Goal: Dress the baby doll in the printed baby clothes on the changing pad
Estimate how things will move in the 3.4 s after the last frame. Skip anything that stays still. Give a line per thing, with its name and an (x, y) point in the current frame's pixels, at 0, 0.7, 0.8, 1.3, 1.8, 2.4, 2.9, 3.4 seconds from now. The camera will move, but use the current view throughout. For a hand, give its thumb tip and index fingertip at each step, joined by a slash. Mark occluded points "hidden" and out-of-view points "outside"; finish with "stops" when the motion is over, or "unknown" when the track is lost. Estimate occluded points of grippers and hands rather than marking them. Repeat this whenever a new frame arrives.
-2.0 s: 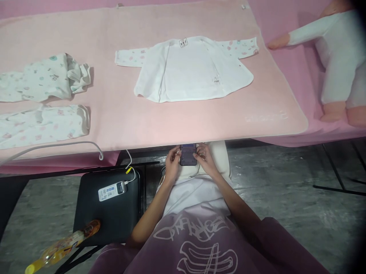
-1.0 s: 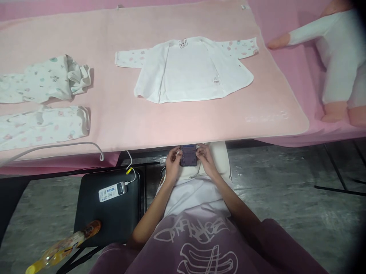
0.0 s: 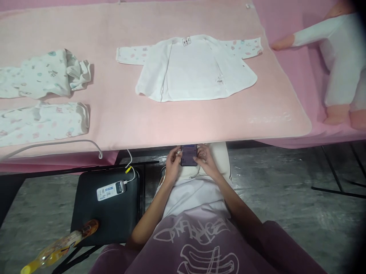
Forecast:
left hand: (182, 152)/(181, 148) (183, 154)/(180, 148) (180, 151)/(181, 148) (183, 151)/(180, 148) (184, 157)/(180, 149) stops
right hand: (193, 157)/(198, 146) (192, 153)/(198, 147) (193, 152)/(199, 147) (189, 158)/(198, 146) (194, 149)/(199, 149) (198, 147)/(199, 148) (198, 151)/(199, 148) (208, 154)/(211, 162)

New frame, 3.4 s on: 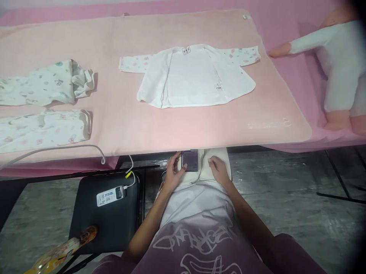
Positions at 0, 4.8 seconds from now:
baby doll: (350, 55) (212, 49)
white baby shirt with printed sleeves: (192, 77) (181, 85)
left hand: (185, 164)/(181, 153) (161, 42)/(158, 44)

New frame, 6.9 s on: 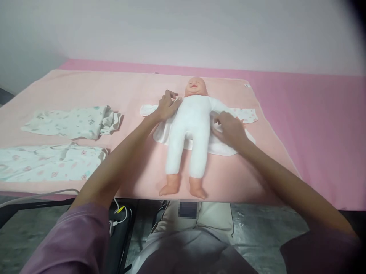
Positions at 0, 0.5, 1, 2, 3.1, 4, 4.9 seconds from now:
white baby shirt with printed sleeves: (213, 135) (214, 139) (209, 132) (214, 130) (217, 124) (194, 119) (215, 122)
left hand: (181, 97)/(174, 98) (228, 113)/(230, 108) (219, 113)/(216, 108) (191, 94)/(193, 92) (161, 122)/(154, 126) (187, 126)/(178, 127) (179, 107)/(172, 96)
right hand: (211, 124)/(214, 123) (215, 128)/(215, 127) (230, 111)/(232, 115) (215, 106)/(215, 109) (231, 123)/(237, 129) (201, 128)/(208, 131) (221, 116)/(222, 102)

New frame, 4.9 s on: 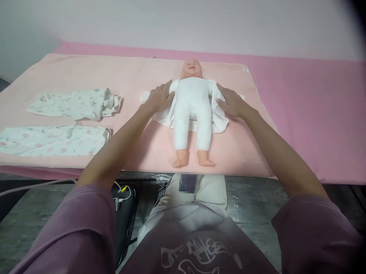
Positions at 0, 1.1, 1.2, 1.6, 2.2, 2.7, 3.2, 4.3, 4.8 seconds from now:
left hand: (177, 89)/(171, 79) (171, 226)/(166, 226) (173, 228)/(169, 224) (175, 226)/(171, 219) (175, 225)/(171, 219) (174, 224)/(170, 218) (175, 225)/(171, 220) (177, 170)/(183, 166) (180, 173)/(185, 167)
right hand: (218, 99)/(220, 85) (211, 213)/(213, 220) (212, 213)/(212, 219) (213, 214)/(213, 219) (214, 214)/(214, 220) (215, 212)/(214, 218) (215, 212)/(214, 218) (195, 175)/(193, 180) (196, 174)/(194, 179)

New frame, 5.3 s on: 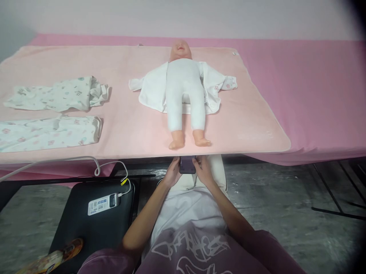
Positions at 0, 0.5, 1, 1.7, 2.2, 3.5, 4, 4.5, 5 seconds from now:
right hand: (193, 158)/(196, 158) (194, 160)/(193, 159) (193, 162)/(194, 161) (191, 165)/(195, 161) (191, 166)/(194, 161) (190, 161)/(193, 159) stops

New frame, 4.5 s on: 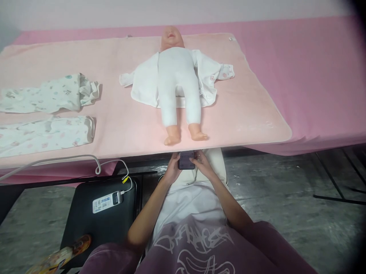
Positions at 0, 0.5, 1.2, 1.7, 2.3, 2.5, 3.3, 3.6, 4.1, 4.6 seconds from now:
left hand: (181, 155)/(182, 148) (181, 156)/(182, 149) (183, 157)/(183, 149) (187, 163)/(184, 149) (182, 158)/(183, 149) (179, 154)/(182, 149) (181, 154)/(181, 150) (185, 157)/(182, 151) (181, 155)/(181, 152) (184, 159)/(181, 152)

